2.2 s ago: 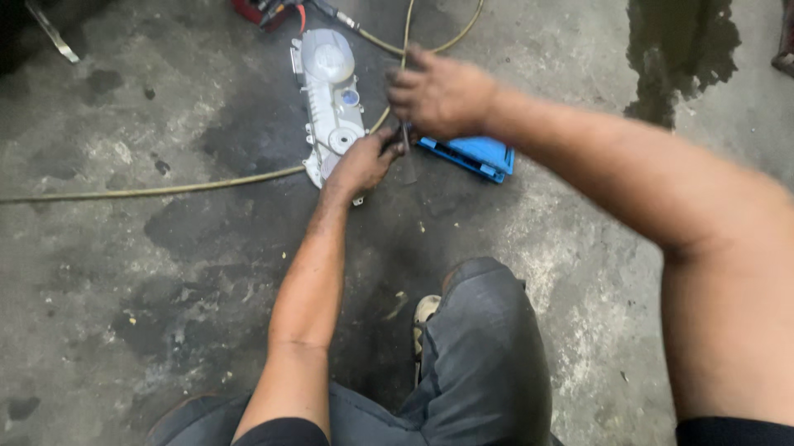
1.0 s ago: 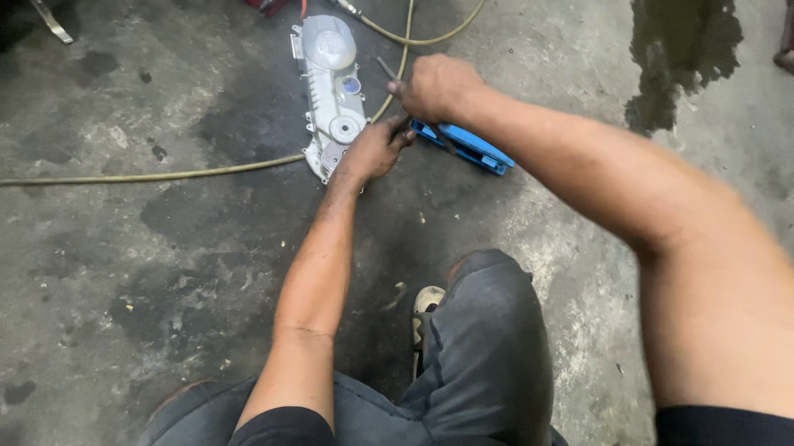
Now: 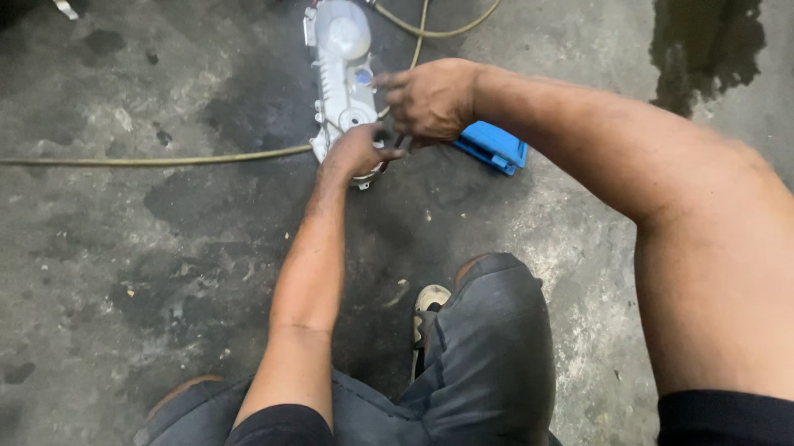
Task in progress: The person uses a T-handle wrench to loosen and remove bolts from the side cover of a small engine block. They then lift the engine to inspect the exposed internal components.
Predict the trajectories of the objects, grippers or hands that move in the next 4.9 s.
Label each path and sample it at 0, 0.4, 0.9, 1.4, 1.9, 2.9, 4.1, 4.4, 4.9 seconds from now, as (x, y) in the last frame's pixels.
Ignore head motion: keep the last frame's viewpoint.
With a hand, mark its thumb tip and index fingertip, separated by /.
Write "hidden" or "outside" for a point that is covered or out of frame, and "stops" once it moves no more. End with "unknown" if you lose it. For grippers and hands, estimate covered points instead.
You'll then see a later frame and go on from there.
T-handle wrench: (416, 121) (402, 146) (400, 138) (400, 135) (401, 145) (389, 129) (352, 158) (342, 157) (348, 128)
silver engine side cover: (344, 87) (346, 90) (343, 93) (343, 95) (344, 102) (347, 104) stops
left hand: (394, 155)/(378, 136) (348, 173)/(332, 159) (336, 168)/(322, 171) (338, 168)/(323, 174) (339, 168)/(324, 179) (336, 173)/(332, 177) (322, 173)/(331, 180) (330, 174)/(337, 181) (344, 178)/(334, 173)
right hand: (411, 144)/(410, 120) (400, 130)/(422, 132) (393, 127)/(403, 110) (424, 125)/(403, 117) (401, 134)/(436, 134) (402, 116)/(406, 112) (353, 152)/(367, 147) (347, 150)/(352, 135) (354, 105)/(331, 79)

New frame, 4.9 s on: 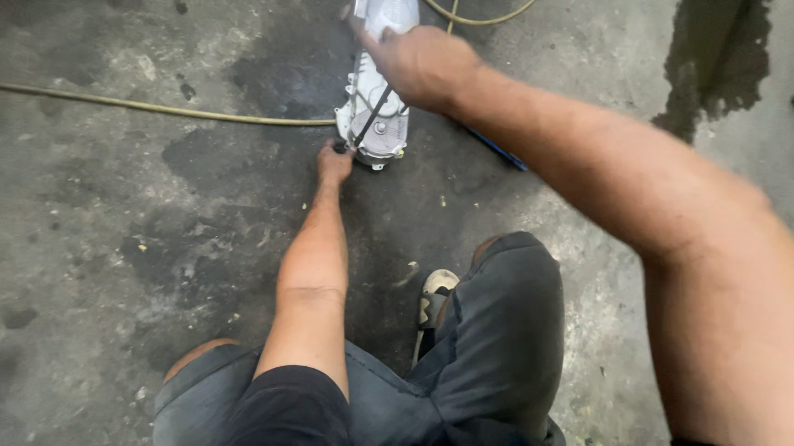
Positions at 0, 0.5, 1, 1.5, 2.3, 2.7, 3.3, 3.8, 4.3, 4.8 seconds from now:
T-handle wrench: (385, 94) (381, 106) (386, 99) (367, 101) (355, 113) (362, 101) (345, 94) (334, 98) (364, 99) (362, 107)
left hand: (356, 148)/(345, 142) (385, 151)/(343, 146) (383, 149)/(341, 152) (372, 147)/(349, 150) (387, 153)/(333, 150) stops
right hand: (396, 70)/(375, 39) (401, 103)/(391, 80) (382, 67)/(409, 67) (347, 46)/(369, 50) (364, 106)/(368, 90) (360, 87)/(370, 60) (359, 82)/(321, 55) (377, 87)/(371, 74) (387, 96)/(401, 85) (384, 116)/(379, 110)

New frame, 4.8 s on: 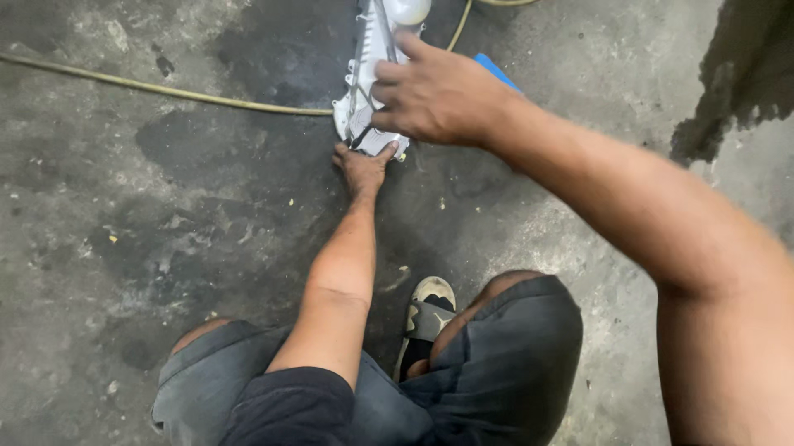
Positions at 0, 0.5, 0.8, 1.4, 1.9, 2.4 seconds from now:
T-handle wrench: (380, 109) (368, 114) (365, 122) (486, 88) (490, 92) (484, 73)
silver engine side cover: (382, 62) (380, 61) (382, 62) (399, 63) (387, 60) (387, 63)
left hand: (397, 145)/(342, 142) (395, 141)/(341, 138) (396, 143)/(335, 138) (369, 137)/(355, 136) stops
right hand: (404, 121)/(399, 113) (394, 104)/(401, 97) (379, 95)/(389, 91) (506, 87)/(518, 71) (527, 92)/(530, 87) (513, 72)/(516, 68)

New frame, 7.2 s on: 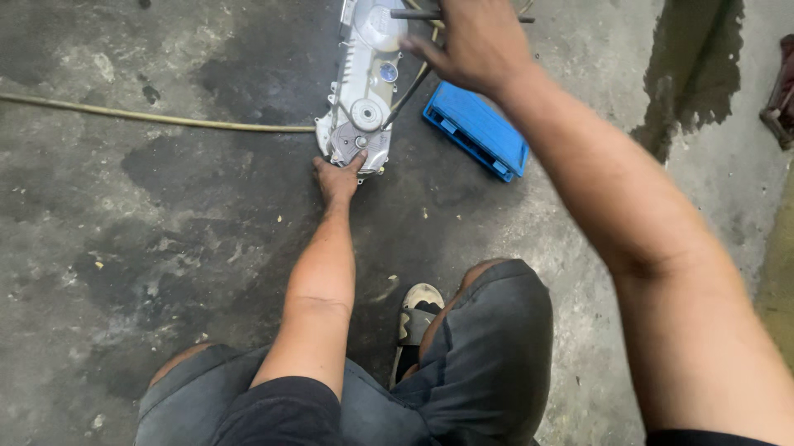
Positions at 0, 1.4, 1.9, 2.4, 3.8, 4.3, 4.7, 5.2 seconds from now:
T-handle wrench: hidden (448, 69) (436, 63) (441, 58) hidden (394, 132) (394, 157) (394, 185)
left hand: (367, 154)/(318, 158) (366, 158)/(315, 161) (367, 157)/(317, 162) (365, 161)/(316, 164) (349, 163)/(304, 163) (347, 168)/(323, 167) (343, 171)/(315, 171) (342, 175)/(316, 168)

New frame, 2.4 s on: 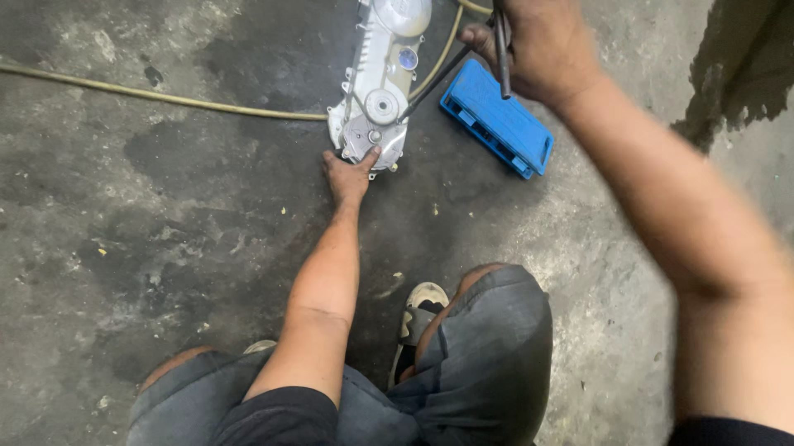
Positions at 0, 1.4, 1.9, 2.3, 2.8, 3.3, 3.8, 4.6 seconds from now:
T-handle wrench: (462, 53) hidden (410, 123) (409, 149) (407, 177) (406, 202) (408, 221) (410, 223)
left hand: (378, 150)/(327, 151) (361, 152)/(316, 149) (359, 157)/(335, 154) (355, 160)/(327, 157) (353, 165)/(327, 156) (356, 150)/(352, 125) (352, 159)/(361, 131) (366, 125)/(370, 114)

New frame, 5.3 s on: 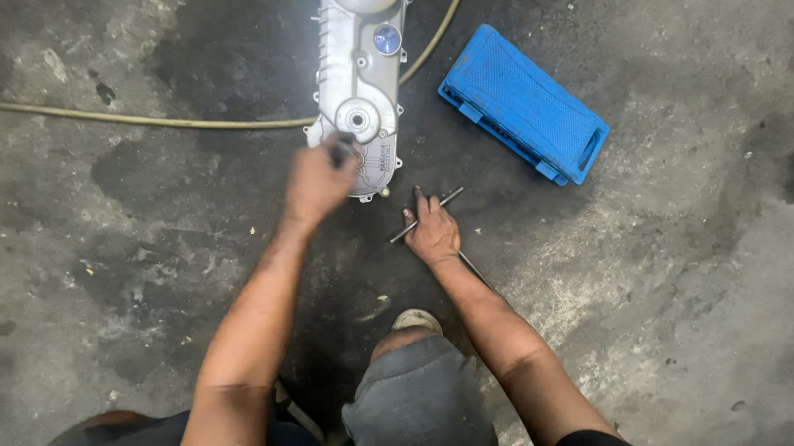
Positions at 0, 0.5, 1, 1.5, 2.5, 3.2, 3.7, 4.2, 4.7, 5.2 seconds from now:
T-handle wrench: (438, 229) (439, 230) (437, 227) (452, 199) (428, 192) (460, 143) (443, 109) (483, 131) (479, 137) (476, 126)
silver engine side cover: (360, 74) (360, 74) (360, 74) (360, 74) (361, 55) (374, 37) stops
small steel bolt: (352, 146) (340, 148) (330, 149) (321, 150) hidden (319, 141) (307, 73) (340, 120) (405, 145) hidden
left hand: (355, 149)/(349, 132) (386, 187)/(370, 134) (377, 192)/(371, 149) (336, 155)/(325, 145) (349, 132)/(340, 107) (346, 139)/(341, 134) (333, 82)/(328, 77) (359, 131)/(345, 124) (409, 155)/(405, 141) (397, 101)/(389, 95)
right hand: (407, 213)/(419, 188) (407, 212)/(419, 187) (407, 207)/(418, 183) (438, 185)/(449, 170) (408, 149)/(408, 130) (450, 68)/(461, 42) (465, 47)/(461, 23) (508, 71)/(506, 56) (512, 75)/(507, 57) (520, 42)/(517, 37)

